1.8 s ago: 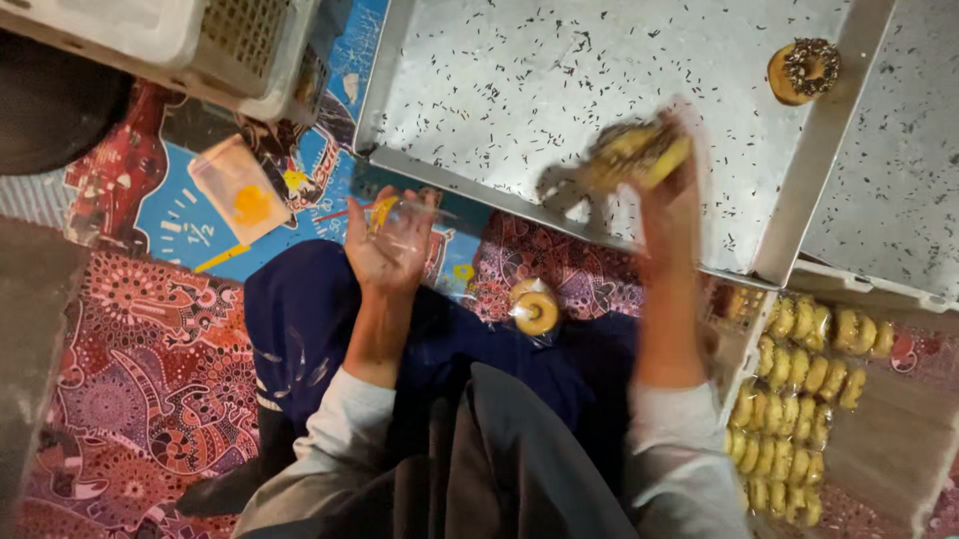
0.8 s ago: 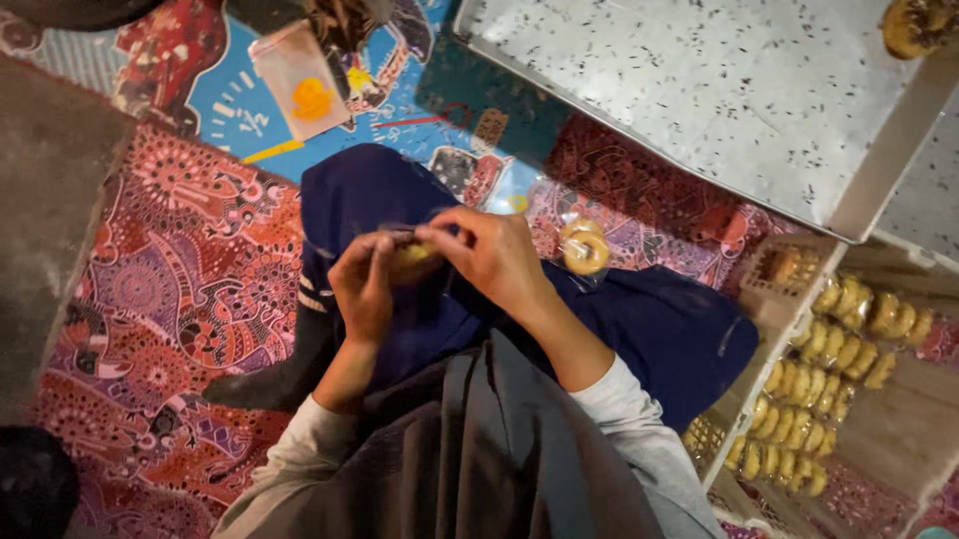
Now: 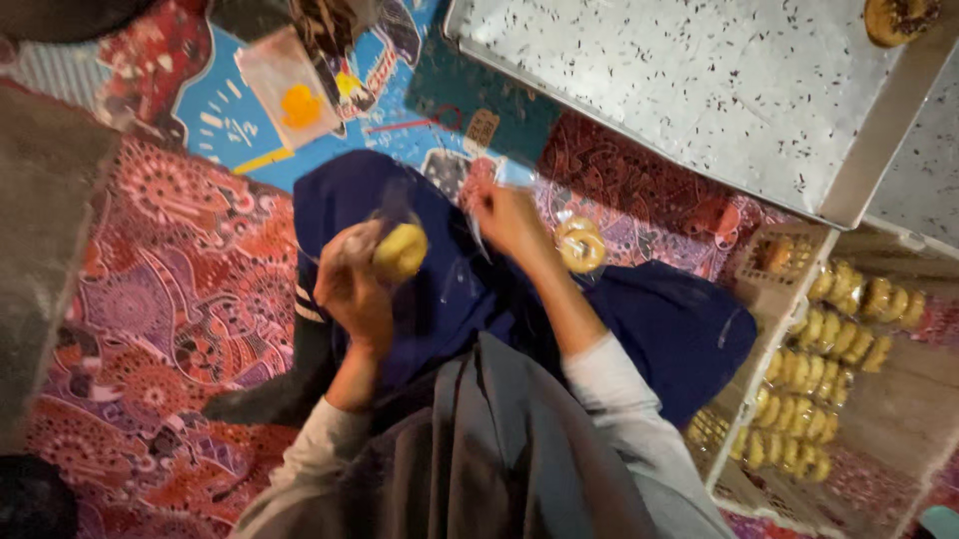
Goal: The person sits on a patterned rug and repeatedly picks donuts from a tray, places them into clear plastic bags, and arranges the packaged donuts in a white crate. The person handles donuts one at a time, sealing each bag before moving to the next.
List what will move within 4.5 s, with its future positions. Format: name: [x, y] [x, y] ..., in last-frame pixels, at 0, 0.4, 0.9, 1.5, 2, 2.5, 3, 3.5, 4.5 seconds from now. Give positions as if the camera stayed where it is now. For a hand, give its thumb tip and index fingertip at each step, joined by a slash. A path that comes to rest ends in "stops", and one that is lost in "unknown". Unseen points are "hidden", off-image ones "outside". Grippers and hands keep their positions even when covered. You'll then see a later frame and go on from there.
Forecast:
chocolate sprinkle donut: [399, 252] [419, 260] [406, 234] [546, 216] [632, 204] stops
clear plastic bag with yellow logo: [399, 243] [416, 256] [411, 233] [550, 215] [632, 204] stops
chocolate sprinkle donut: [902, 18] [902, 18] [902, 18] [902, 18] [902, 18] [902, 18] outside [595, 104] [401, 259]
clear plastic bag with yellow logo: [517, 177] [517, 177] [517, 177] [500, 193] [517, 170] [577, 97] [454, 103] [453, 90] [402, 231]
left hand: [353, 236]/[363, 225] [353, 231]/[386, 228] [375, 229]/[369, 251] [500, 167]/[509, 154] [517, 152]/[518, 145] [574, 153]/[572, 131] [422, 68]/[450, 78] [401, 70]/[438, 65] [370, 234]/[375, 231]
right hand: [457, 193]/[454, 187] [429, 230]/[413, 224] [437, 232]/[437, 238] [621, 183]/[638, 177] [542, 151]/[536, 141] [575, 149]/[594, 102] [837, 30]/outside [568, 150]/[577, 91] [404, 242]/[410, 238]

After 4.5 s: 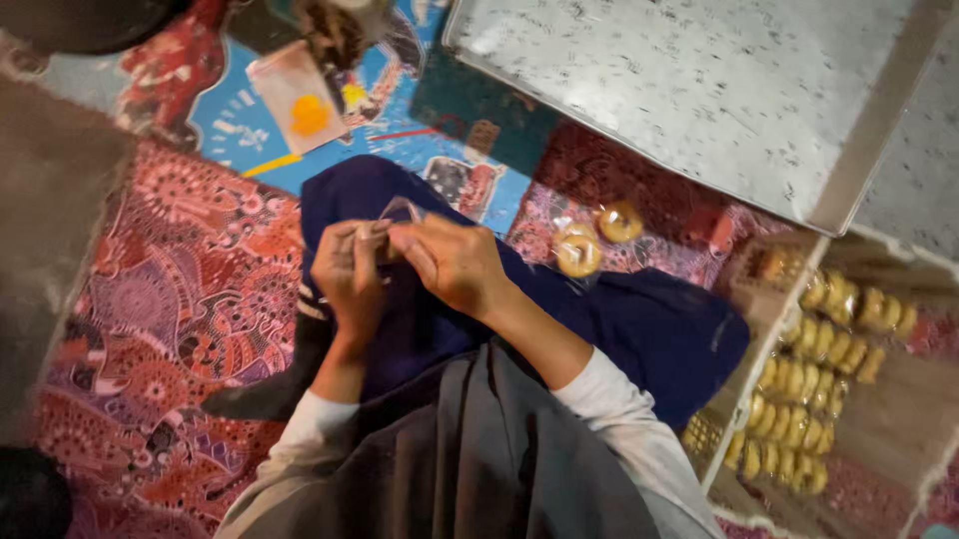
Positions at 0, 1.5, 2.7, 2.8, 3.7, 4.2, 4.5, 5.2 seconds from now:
chocolate sprinkle donut: [390, 247] [384, 245] [407, 183] [420, 222] [622, 192] [633, 214] stops
clear plastic bag with yellow logo: [396, 232] [388, 240] [406, 184] [415, 215] [622, 193] [633, 214] stops
stack of clear plastic bags: [298, 97] [298, 97] [298, 97] [298, 97] [317, 81] [485, 151] [497, 175] [489, 179]
left hand: [365, 233]/[370, 231] [366, 226]/[372, 215] [360, 205]/[364, 211] [384, 218]/[387, 232] [327, 98]/[302, 104] [474, 160]/[460, 140] [483, 164]/[484, 139] [455, 130]/[443, 96]
right hand: [396, 239]/[402, 236] [460, 186]/[456, 164] [451, 200]/[456, 203] [452, 224]/[458, 227] [638, 185]/[676, 179] [500, 160]/[496, 159] [498, 181]/[515, 189] [490, 153]/[506, 119]

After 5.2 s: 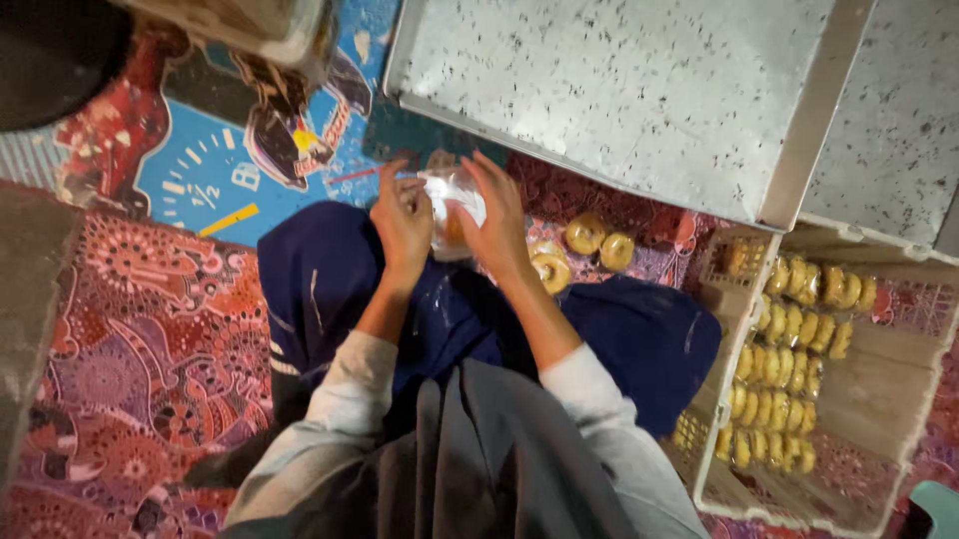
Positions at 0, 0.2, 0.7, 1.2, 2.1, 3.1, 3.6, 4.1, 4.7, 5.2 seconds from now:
chocolate sprinkle donut: hidden hidden outside outside [398, 207] [375, 316] [392, 304] [385, 268] [439, 225] [536, 210]
clear plastic bag with yellow logo: [447, 199] [448, 187] [355, 168] [349, 153] [398, 196] [383, 300] [392, 296] [384, 266] [438, 225] [536, 210]
left hand: [423, 192]/[406, 161] [452, 209]/[447, 204] [331, 145]/[329, 140] [298, 136]/[318, 132] [422, 261]/[405, 229] [336, 307]/[338, 297] [342, 298]/[356, 289] [350, 298]/[356, 275] [422, 249]/[419, 251] [474, 207]/[471, 207]
right hand: [462, 216]/[473, 181] [461, 225]/[451, 193] [495, 18]/[511, 22] outside [418, 237]/[410, 179] [426, 233]/[426, 209] [399, 270]/[379, 273] [406, 265]/[402, 264] [456, 232]/[469, 220] [509, 203]/[528, 179]

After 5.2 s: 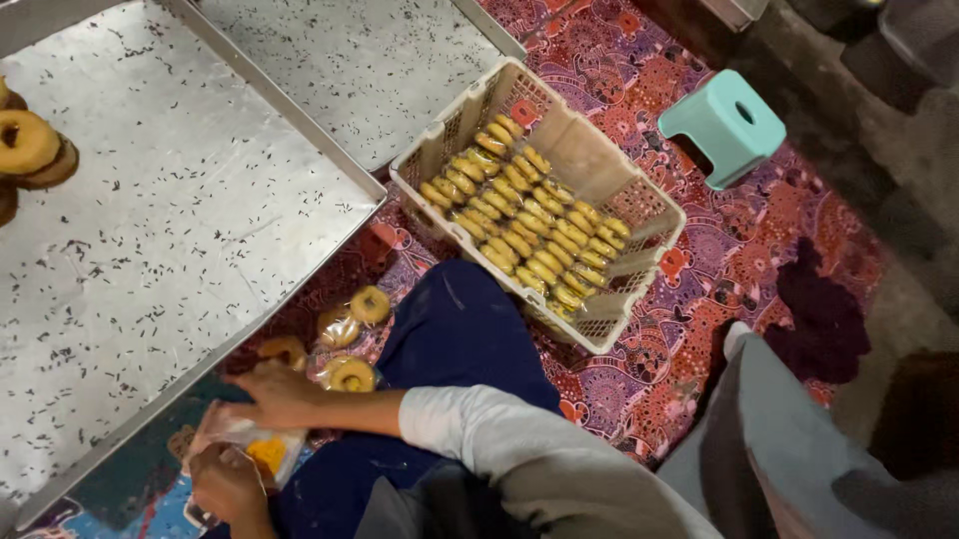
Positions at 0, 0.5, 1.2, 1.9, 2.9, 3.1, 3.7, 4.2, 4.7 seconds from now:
chocolate sprinkle donut: [22, 142] [22, 142] [22, 142] outside outside outside outside outside outside
clear plastic bag with yellow logo: hidden [157, 491] outside outside outside outside outside outside outside
left hand: [222, 439]/[221, 441] [151, 481]/[136, 482] outside outside outside outside outside outside outside
right hand: [226, 412]/[223, 376] [200, 491]/[172, 467] [7, 255]/[12, 215] outside/[19, 532] outside outside outside outside outside

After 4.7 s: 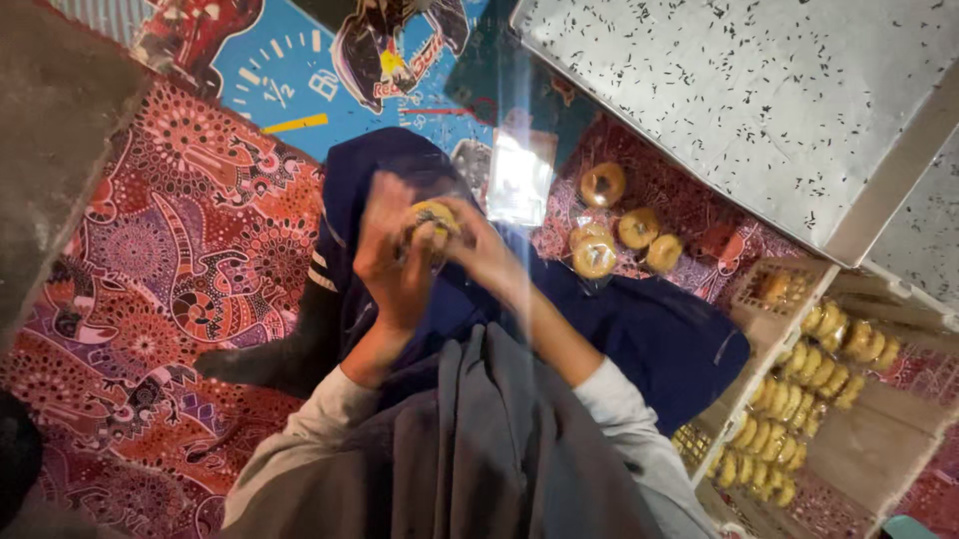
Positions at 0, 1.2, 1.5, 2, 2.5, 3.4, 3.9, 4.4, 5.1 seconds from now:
chocolate sprinkle donut: [432, 228] [601, 180] [607, 191] stops
clear plastic bag with yellow logo: [432, 225] [601, 180] [607, 191] stops
chocolate sprinkle donut: outside outside outside outside outside outside [570, 18] [488, 67] [404, 259]
clear plastic bag with yellow logo: hidden hidden hidden [536, 133] [446, 80] [427, 84] [414, 21] [481, 60] [409, 240]
left hand: [404, 229]/[387, 206] [520, 164]/[516, 139] [525, 162]/[532, 155] [503, 127]/[507, 106] [426, 56]/[426, 57] [386, 60]/[409, 57] [375, 16]/[400, 6] [481, 136]/[456, 74] [389, 221]/[395, 222]
right hand: [443, 242]/[441, 208] [620, 178]/[631, 166] [568, 147]/[594, 138] [531, 150]/[533, 130] [647, 19]/[638, 22] outside [566, 64]/[578, 10] [485, 111]/[518, 43] [411, 242]/[416, 241]

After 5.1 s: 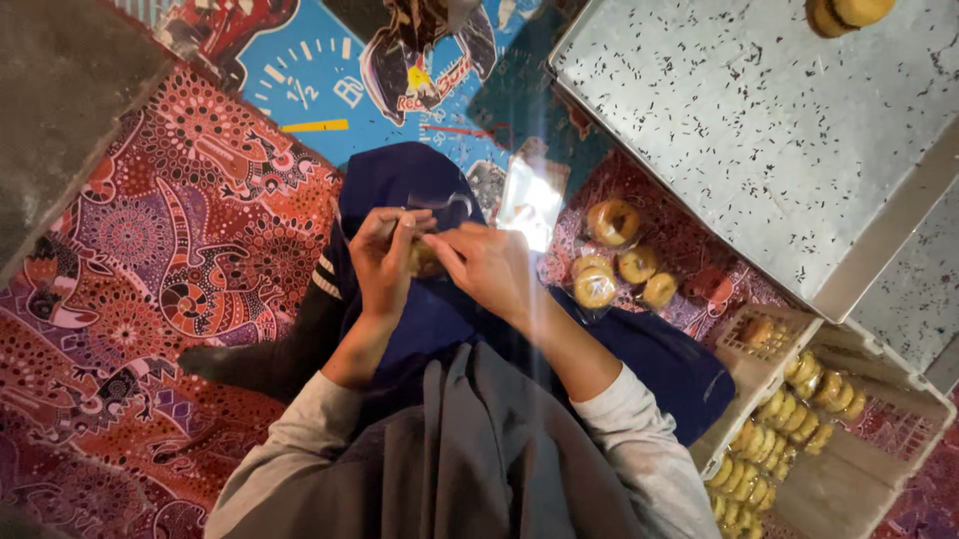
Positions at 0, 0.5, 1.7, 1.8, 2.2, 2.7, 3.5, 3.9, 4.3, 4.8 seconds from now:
chocolate sprinkle donut: [426, 255] [422, 248] [534, 251] [587, 253] [648, 277] stops
clear plastic bag with yellow logo: [430, 237] [422, 237] [531, 251] [587, 253] [648, 277] stops
chocolate sprinkle donut: [860, 7] hidden hidden hidden hidden hidden outside [760, 23] [534, 128] [510, 182]
clear plastic bag with yellow logo: hidden hidden hidden hidden hidden [550, 172] [491, 100] [484, 86] [509, 109] [486, 170]
left hand: [409, 216]/[414, 218] [404, 218]/[409, 208] [508, 242]/[504, 237] [532, 209]/[530, 190] [522, 181]/[526, 179] [527, 156]/[525, 123] [455, 59]/[485, 66] [452, 52]/[481, 55] [477, 91]/[508, 73] [503, 241]/[496, 219]
right hand: [431, 239]/[436, 238] [491, 216]/[491, 196] [539, 251]/[538, 242] [605, 253]/[599, 247] [620, 220]/[640, 210] [566, 198]/[580, 172] outside [728, 60]/[748, 37] [521, 157]/[558, 103] [489, 208]/[514, 147]

